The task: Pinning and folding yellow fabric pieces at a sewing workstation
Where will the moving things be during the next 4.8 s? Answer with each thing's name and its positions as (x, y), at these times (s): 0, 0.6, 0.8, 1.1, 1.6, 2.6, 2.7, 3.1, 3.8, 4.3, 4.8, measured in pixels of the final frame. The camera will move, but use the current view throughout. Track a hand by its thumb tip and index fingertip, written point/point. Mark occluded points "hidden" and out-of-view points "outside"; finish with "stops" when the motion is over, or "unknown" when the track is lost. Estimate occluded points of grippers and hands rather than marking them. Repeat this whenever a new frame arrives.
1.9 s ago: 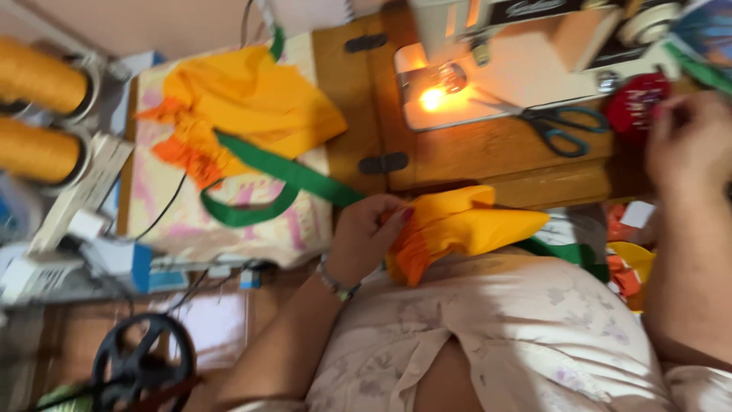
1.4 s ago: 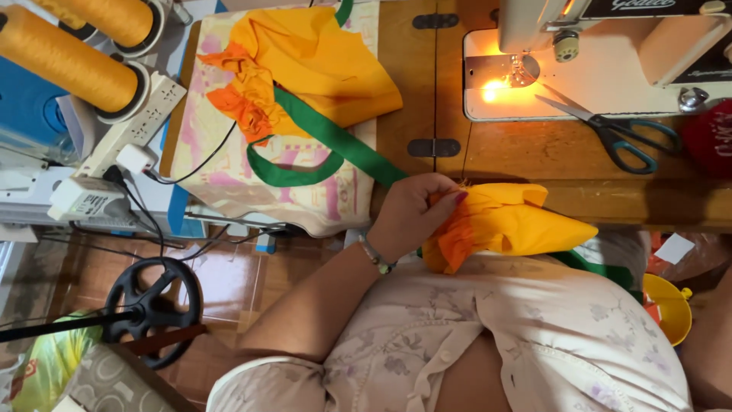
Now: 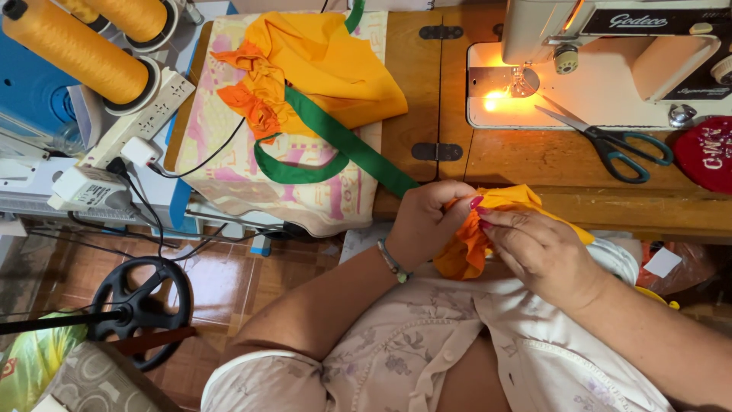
yellow fabric piece with orange ruffle and green strap: (489, 223) (490, 222) (490, 222) (496, 222) (499, 225) (488, 241) (487, 240) (487, 240) (495, 244) (519, 230) (523, 229)
left hand: (470, 195)/(483, 199) (471, 194)/(479, 194) (473, 197)/(479, 199) (477, 206)/(476, 208) (479, 212)/(479, 212) (479, 220)/(490, 216) (478, 218)/(486, 213) (479, 223)/(487, 218) (476, 222)/(477, 227) (473, 214)/(475, 232) (473, 211)/(477, 225)
right hand: (487, 231)/(490, 234) (490, 232)/(491, 232) (491, 232)/(492, 231) (492, 235)/(493, 235) (497, 238)/(490, 235) (494, 229)/(506, 213) (496, 230)/(509, 215) (495, 227)/(502, 217) (494, 226)/(495, 217) (704, 159)/(711, 154) (727, 171)/outside

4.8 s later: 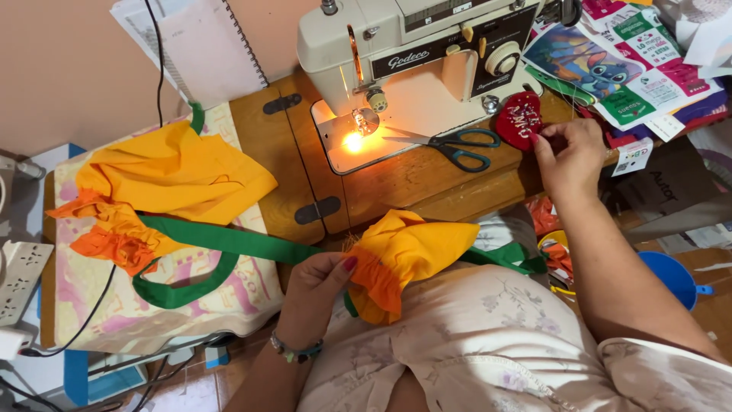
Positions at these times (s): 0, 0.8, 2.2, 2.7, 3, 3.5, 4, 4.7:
yellow fabric piece with orange ruffle and green strap: (400, 257) (377, 265) (380, 263) (380, 269) (374, 287) (384, 281) (386, 276) (387, 276)
left hand: (351, 261)/(362, 271) (358, 249)/(363, 270) (361, 254)/(368, 248) (362, 263)/(366, 275) (355, 271)/(355, 292) (367, 274)/(365, 272) (364, 265)/(362, 259) (365, 263)/(365, 257)
right hand: (537, 135)/(547, 134) (411, 252)/(419, 253) (377, 282)/(380, 279) (385, 282)/(385, 283) (388, 294)/(381, 257) (396, 267)/(388, 254) (390, 262)/(394, 249) (388, 262)/(392, 250)

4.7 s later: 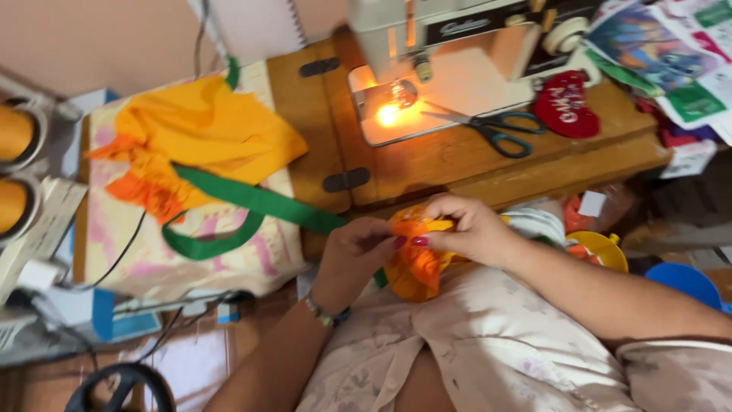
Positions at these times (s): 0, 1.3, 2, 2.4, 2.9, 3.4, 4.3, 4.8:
yellow fabric piece with orange ruffle and green strap: (419, 254) (435, 239) (395, 251) (399, 248) (406, 241) stops
left hand: (399, 238)/(399, 232) (392, 231)/(398, 235) (379, 235)/(362, 261) (387, 230)/(390, 222) (391, 229)/(397, 222) (388, 230)/(393, 230) (388, 234)/(392, 234) (390, 239)/(394, 237)
right hand: (420, 240)/(425, 228) (616, 107)/(613, 109) (405, 270)/(412, 268) (389, 265)/(391, 267) (403, 257)/(404, 257) (397, 264)/(401, 265) stops

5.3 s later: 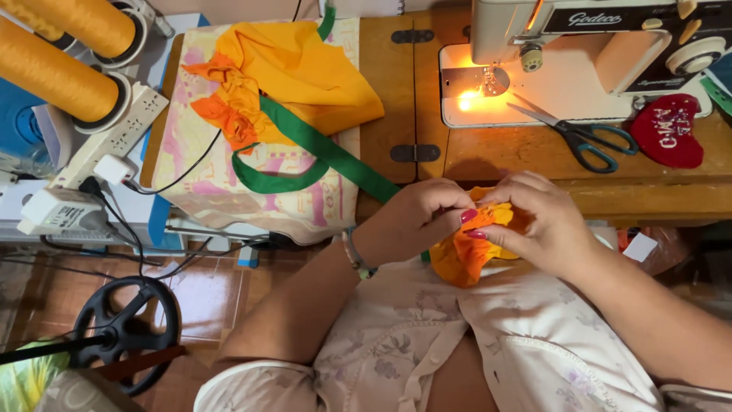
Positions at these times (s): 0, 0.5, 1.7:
yellow fabric piece with orange ruffle and green strap: (474, 238) (471, 239) (389, 27)
left hand: (472, 215)/(473, 221) (462, 216)/(462, 216) outside/(212, 17)
right hand: (477, 231)/(484, 203) (479, 228)/(490, 215) (550, 179)/(554, 162)

